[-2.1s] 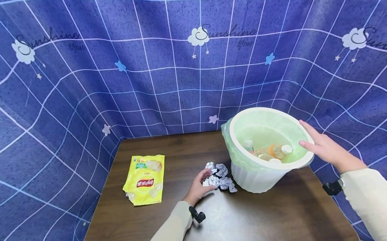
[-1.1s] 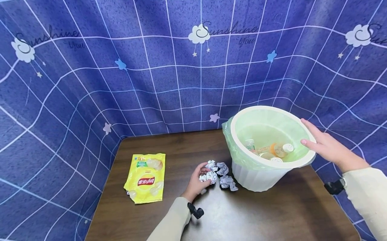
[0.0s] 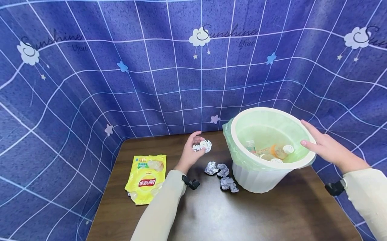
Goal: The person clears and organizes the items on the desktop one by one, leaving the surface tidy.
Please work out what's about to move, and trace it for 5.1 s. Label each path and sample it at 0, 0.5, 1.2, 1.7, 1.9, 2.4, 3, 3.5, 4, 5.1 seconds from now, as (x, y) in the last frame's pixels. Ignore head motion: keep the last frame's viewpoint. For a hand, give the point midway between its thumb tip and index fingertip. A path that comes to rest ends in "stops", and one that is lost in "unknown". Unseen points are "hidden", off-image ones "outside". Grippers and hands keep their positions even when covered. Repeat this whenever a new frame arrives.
crumpled white paper ball: (204, 145) (206, 134) (217, 120) (226, 115) (233, 114) (260, 146) stops
left hand: (199, 141) (201, 129) (210, 114) (219, 109) (225, 108) (239, 110) (207, 127) (205, 144) (205, 154) (208, 163)

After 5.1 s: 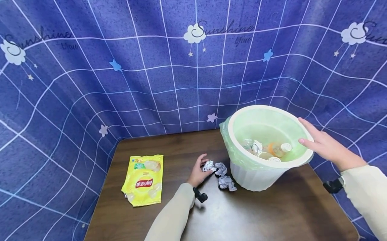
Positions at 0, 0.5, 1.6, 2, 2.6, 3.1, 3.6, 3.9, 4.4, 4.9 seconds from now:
crumpled white paper ball: (209, 166) (207, 165) (199, 143) (199, 136) (203, 125) (210, 117) (221, 111) (228, 109) (242, 108) (261, 136)
left hand: (205, 162) (203, 161) (193, 138) (193, 130) (196, 118) (203, 109) (214, 104) (224, 106) (238, 105) (239, 107)

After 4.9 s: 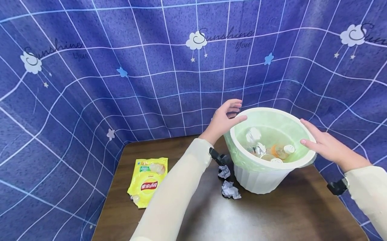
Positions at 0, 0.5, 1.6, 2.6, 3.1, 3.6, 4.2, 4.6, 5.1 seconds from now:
crumpled white paper ball: (224, 172) (224, 172) (224, 172) (224, 170) (223, 169) (215, 158) (212, 138) (214, 123) (225, 112)
left hand: (240, 109) (216, 125) (220, 161) (223, 169) (221, 168) (214, 156) (210, 135) (212, 120) (224, 108)

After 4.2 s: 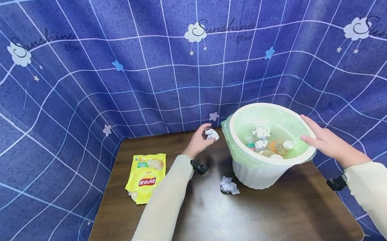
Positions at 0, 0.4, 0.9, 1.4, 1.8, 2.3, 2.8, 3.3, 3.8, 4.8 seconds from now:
crumpled white paper ball: (212, 135) (214, 119) (226, 108) (237, 109) (269, 144) stops
crumpled white paper ball: (229, 186) (229, 186) (229, 186) (229, 186) (229, 186) (229, 186) (229, 186) (229, 186) (229, 185) (213, 148)
left hand: (209, 132) (211, 116) (224, 104) (238, 105) (239, 104) (210, 127) (218, 162) (227, 178) (228, 183) (211, 145)

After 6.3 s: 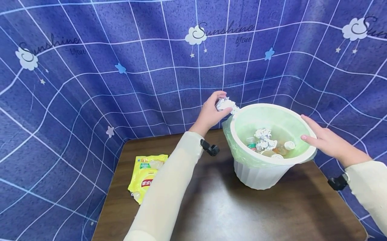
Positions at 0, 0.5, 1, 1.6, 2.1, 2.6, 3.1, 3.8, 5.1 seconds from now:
crumpled white paper ball: (227, 105) (250, 141) stops
yellow Lay's chip bag: (148, 179) (148, 179) (148, 179) (148, 179) (148, 179) (148, 179) (148, 179) (153, 176) (169, 143)
left hand: (225, 101) (241, 101) (205, 107) (148, 133) (124, 158) (120, 172) (119, 175) (131, 177) (149, 142)

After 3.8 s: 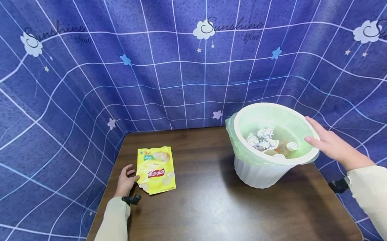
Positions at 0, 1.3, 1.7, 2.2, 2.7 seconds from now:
yellow Lay's chip bag: (156, 170) (175, 138) (184, 121) (203, 100) (243, 91)
left hand: (131, 171) (151, 137) (158, 121) (174, 101) (211, 90)

